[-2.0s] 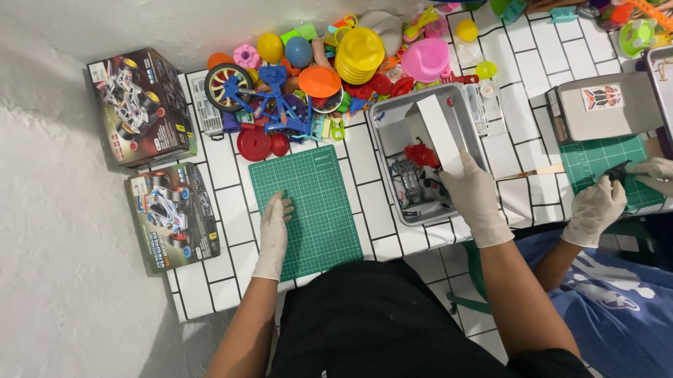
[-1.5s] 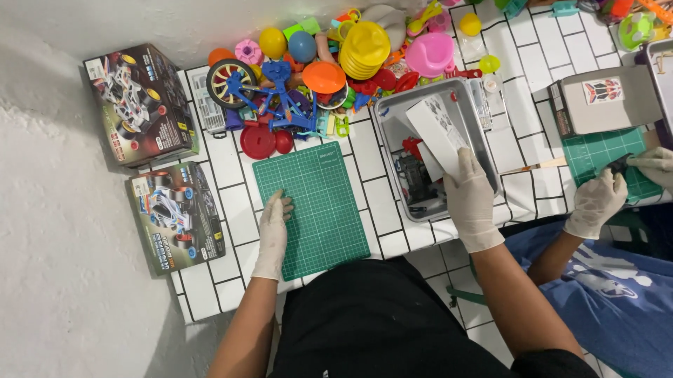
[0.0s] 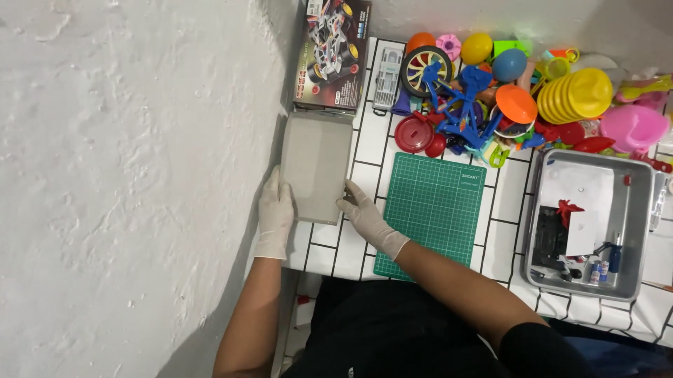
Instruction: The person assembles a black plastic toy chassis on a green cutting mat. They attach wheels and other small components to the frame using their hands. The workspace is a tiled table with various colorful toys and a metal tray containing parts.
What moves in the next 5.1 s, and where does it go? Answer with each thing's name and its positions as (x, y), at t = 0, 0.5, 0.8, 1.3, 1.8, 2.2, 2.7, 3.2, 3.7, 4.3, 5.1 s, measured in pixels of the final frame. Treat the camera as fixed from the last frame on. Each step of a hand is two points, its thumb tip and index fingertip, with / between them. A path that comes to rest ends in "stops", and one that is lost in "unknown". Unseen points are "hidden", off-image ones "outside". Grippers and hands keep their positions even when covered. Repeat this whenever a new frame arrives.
plain gray cardboard box base: (317, 168) (359, 179) (404, 182) (403, 167) (358, 183) (333, 186) (333, 180) (331, 181) (323, 177) stops
box lid printed with a blue and white car: hidden (306, 167) (320, 171) (311, 178) (309, 180) hidden hidden hidden hidden hidden hidden
left hand: (284, 183)/(278, 167) (308, 181)/(286, 169) (321, 184)/(295, 177) (349, 203)/(330, 182) (297, 187)/(289, 181) (300, 187)/(299, 177) (301, 181)/(299, 173) (298, 191)/(295, 179) (296, 193)/(273, 173) (403, 244)/(398, 208) (399, 235)/(399, 208)
right hand: (332, 200)/(343, 178) (388, 213)/(392, 189) (426, 222)/(432, 200) (427, 212)/(432, 192) (384, 222)/(384, 196) (362, 219)/(362, 198) (365, 215)/(369, 191) (356, 233)/(368, 198) (368, 233)/(368, 203) (459, 261)/(477, 232) (452, 264)/(470, 236)

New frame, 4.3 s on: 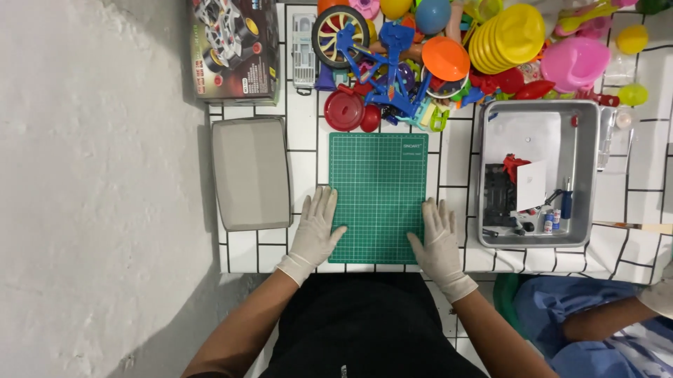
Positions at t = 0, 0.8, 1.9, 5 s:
left hand: (348, 229)/(336, 193) (343, 220)/(339, 192) (343, 222)/(330, 195) (362, 183)/(346, 153)
right hand: (410, 235)/(423, 203) (405, 238)/(417, 208) (407, 216)/(419, 192) unknown

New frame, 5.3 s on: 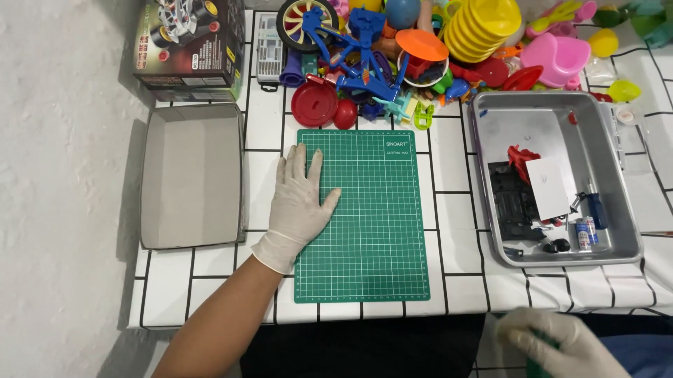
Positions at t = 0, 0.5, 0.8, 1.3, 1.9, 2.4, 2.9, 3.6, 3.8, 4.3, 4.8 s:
black toy car chassis: (513, 201) (513, 201) (513, 201) (515, 194) (551, 208) (578, 220) (568, 221) (389, 224) (367, 203) (361, 198) (366, 202)
left hand: (340, 188)/(319, 151) (339, 189)/(319, 153) (339, 190)/(320, 154) (340, 190)/(320, 154) (336, 185)/(318, 151) (333, 185)/(322, 151) (343, 192)/(338, 162) (381, 218)/(387, 216) (361, 205)/(362, 196) (354, 201)/(350, 193) (347, 221)/(357, 191)
right hand: (512, 335)/(498, 335) (579, 234)/(566, 201) (525, 221)/(530, 227) (511, 222)/(537, 220) (587, 221)/(610, 201) (643, 216)/(642, 186) (613, 209)/(606, 162) (411, 186)/(388, 150) (401, 182)/(398, 145) (382, 221)/(377, 195) (384, 218)/(382, 199)

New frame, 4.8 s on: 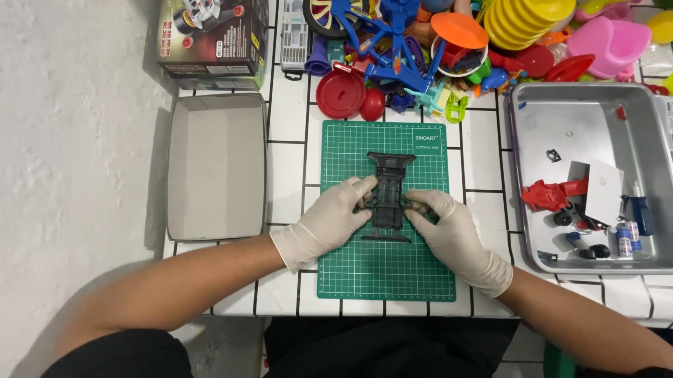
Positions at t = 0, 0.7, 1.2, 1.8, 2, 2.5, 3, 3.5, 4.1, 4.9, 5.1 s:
left hand: (368, 215)/(379, 184) (369, 204)/(374, 188) (370, 205)/(375, 191) stops
right hand: (406, 213)/(405, 194) (406, 210)/(403, 196) (414, 206)/(407, 195) (434, 176)/(454, 135) (437, 178)/(463, 135) (447, 172)/(459, 178) (435, 158)/(469, 122) (423, 190)/(426, 181) (407, 211)/(410, 196) stops

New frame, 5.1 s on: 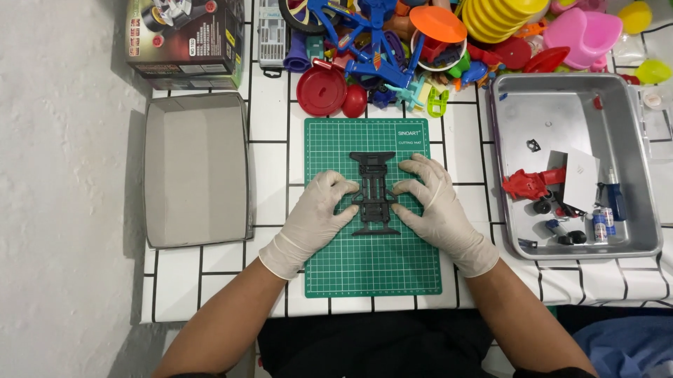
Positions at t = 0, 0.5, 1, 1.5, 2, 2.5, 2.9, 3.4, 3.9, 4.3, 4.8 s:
red toy car body shell: (525, 185) (525, 185) (522, 183) (550, 149) (521, 118) stops
white-backed sticker sheet: (580, 181) (580, 181) (580, 181) (580, 181) (580, 181) (567, 179) (610, 150) (563, 124) stops
small metal part: hidden hidden hidden hidden hidden hidden hidden hidden hidden (552, 161) (397, 188)
left hand: (358, 206)/(358, 191) (355, 207)/(359, 186) (351, 199)/(357, 178) (351, 198)/(358, 178) (352, 198)/(358, 178) (352, 198)/(359, 178) (353, 198)/(359, 177) (352, 197)/(359, 178) (352, 198)/(358, 178) (354, 197)/(359, 177) (379, 192)/(384, 175)
right hand: (393, 207)/(395, 191) (421, 202)/(424, 184) (526, 200)/(525, 182) (561, 149)/(560, 137) (582, 184)/(589, 166) (586, 198)/(576, 191) (647, 165)/(642, 159) (574, 172)/(570, 164) (556, 174)/(553, 168) (558, 165)/(559, 159) (405, 187)/(397, 188)

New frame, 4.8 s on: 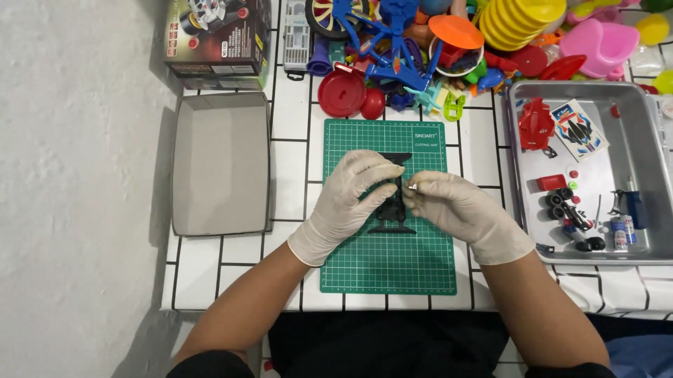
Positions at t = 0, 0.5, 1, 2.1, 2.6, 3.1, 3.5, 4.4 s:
black toy car chassis: (392, 195) (392, 195) (396, 174) (393, 191) stops
small metal part: (412, 187) (400, 191) (394, 188) hidden hidden hidden (392, 203) hidden
left hand: (396, 187)/(401, 170) (399, 189)/(401, 183) (393, 187)/(391, 189) (383, 191)/(377, 196) (386, 195)/(382, 196) (390, 205)/(388, 206) (384, 227)/(377, 185) (389, 239)/(375, 191)
right hand: (420, 187)/(412, 186) (400, 194)/(396, 195) (402, 200)/(400, 186) (401, 234)/(401, 207) (401, 216)/(402, 204) (397, 206)/(396, 204) (399, 210)/(396, 205) (394, 208)/(393, 206)

